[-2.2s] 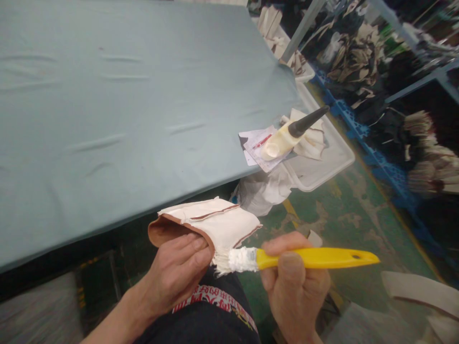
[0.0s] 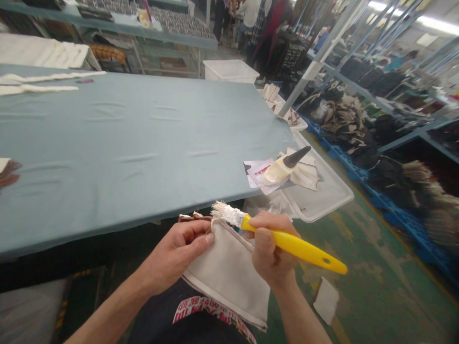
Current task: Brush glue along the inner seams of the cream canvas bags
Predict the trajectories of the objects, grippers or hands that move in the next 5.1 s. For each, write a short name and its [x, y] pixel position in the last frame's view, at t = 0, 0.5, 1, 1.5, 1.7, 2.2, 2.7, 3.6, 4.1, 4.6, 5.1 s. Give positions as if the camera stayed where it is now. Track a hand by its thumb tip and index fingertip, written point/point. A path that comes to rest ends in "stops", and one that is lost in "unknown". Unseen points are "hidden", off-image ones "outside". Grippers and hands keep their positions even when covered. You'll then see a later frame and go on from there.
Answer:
yellow-handled glue brush: [275, 238] [251, 220] [288, 200] [293, 221] [290, 235] [289, 259] [268, 226] [261, 221] [268, 226] [263, 218] [250, 224]
cream canvas bag with brown trim: [227, 268] [223, 260] [239, 235] [216, 241] [205, 241] [209, 234] [212, 230] [215, 230] [214, 231] [208, 226] [210, 235]
left hand: [221, 239]/[227, 240] [224, 230]/[230, 228] [213, 249]/[214, 252] [210, 244]/[212, 259] [205, 250]/[212, 261] [211, 250]/[218, 258] [210, 246]/[218, 259] [214, 248]/[225, 256] [216, 247]/[225, 252] [211, 239]/[218, 245] [210, 242]/[215, 252]
right hand: [254, 230]/[248, 230] [242, 214]/[236, 207] [278, 192]/[269, 192] [277, 210]/[266, 213] [271, 226]/[262, 231] [261, 247]/[254, 249] [259, 211]/[256, 231] [252, 208]/[252, 232] [245, 214]/[246, 234] [262, 205]/[252, 218] [252, 208]/[244, 225]

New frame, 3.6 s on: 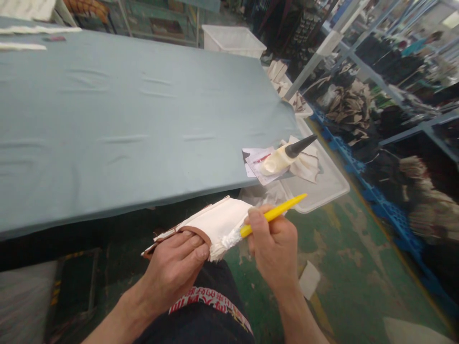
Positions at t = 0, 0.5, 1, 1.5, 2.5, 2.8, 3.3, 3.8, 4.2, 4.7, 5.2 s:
yellow-handled glue brush: [258, 223] [267, 231] [262, 219] [246, 225] [239, 222] [252, 217] [245, 209] [248, 212] [283, 210] [279, 207] [287, 224]
cream canvas bag with brown trim: [205, 227] [203, 228] [197, 223] [199, 232] [195, 236] [198, 229] [201, 228] [202, 222] [220, 217] [219, 225] [222, 243]
left hand: [202, 249]/[215, 257] [205, 246]/[215, 252] [199, 239]/[207, 246] [199, 240]/[204, 251] [196, 240]/[202, 255] [193, 239]/[206, 239] [197, 238]/[209, 232] [200, 231]/[211, 236] [205, 210]/[214, 208] [205, 222]/[220, 206] [204, 229]/[218, 208]
right hand: [249, 207]/[247, 233] [240, 216]/[240, 238] [262, 204]/[248, 218] [249, 207]/[239, 224] [237, 208]/[228, 222] [252, 201]/[241, 216] [248, 194]/[236, 207] [248, 190]/[237, 210] [289, 197]/[264, 208] [275, 205]/[262, 198] [255, 216]/[246, 210]

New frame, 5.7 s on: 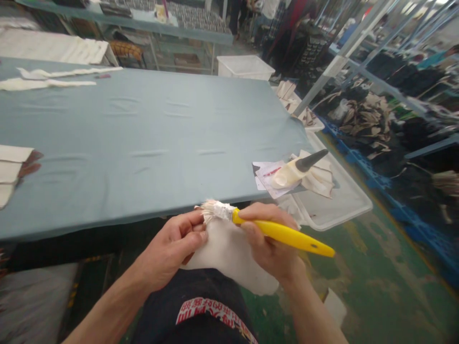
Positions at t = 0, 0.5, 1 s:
yellow-handled glue brush: [267, 227] [259, 252] [268, 253]
cream canvas bag with brown trim: [228, 252] [220, 236] [221, 226]
left hand: [217, 236]/[227, 216] [215, 224]/[219, 213] [222, 223]/[224, 209]
right hand: [243, 226]/[238, 228] [253, 236]/[240, 238] [248, 237]/[241, 236]

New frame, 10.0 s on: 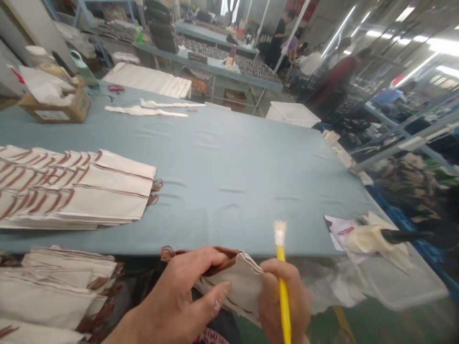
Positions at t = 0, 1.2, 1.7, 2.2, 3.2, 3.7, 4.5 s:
yellow-handled glue brush: [283, 291] outside hidden hidden outside hidden outside
cream canvas bag with brown trim: [231, 281] outside outside outside outside [299, 278] [296, 277]
left hand: [221, 278]/[230, 269] outside outside outside outside [309, 323]/outside [300, 305]/[307, 338]
right hand: [264, 275]/[256, 269] outside unknown

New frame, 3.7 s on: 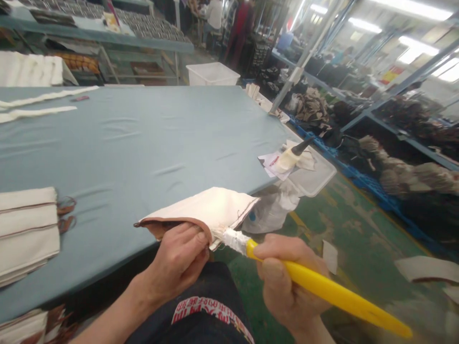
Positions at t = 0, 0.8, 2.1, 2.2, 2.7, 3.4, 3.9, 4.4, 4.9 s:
yellow-handled glue brush: [305, 277] [270, 238] [308, 244] [289, 232] [271, 242] [280, 237] [258, 235] [260, 243] [268, 226]
cream canvas bag with brown trim: [204, 214] [210, 213] [217, 213] [218, 214] [222, 218] [219, 229] [215, 249] [216, 265] [219, 251]
left hand: [202, 240]/[209, 259] [205, 232]/[206, 251] [213, 234]/[224, 242] [214, 234]/[221, 247] [216, 241]/[223, 255] [213, 234]/[213, 249] [217, 247]/[222, 237] [218, 260]/[226, 243] [216, 251]/[223, 238]
right hand: [260, 259]/[250, 258] [258, 225]/[249, 238] [292, 230]/[278, 240] [289, 222]/[276, 234] [279, 225]/[267, 240] [285, 222]/[270, 235] [263, 225]/[247, 235] [258, 242]/[245, 239] [261, 221]/[250, 217]

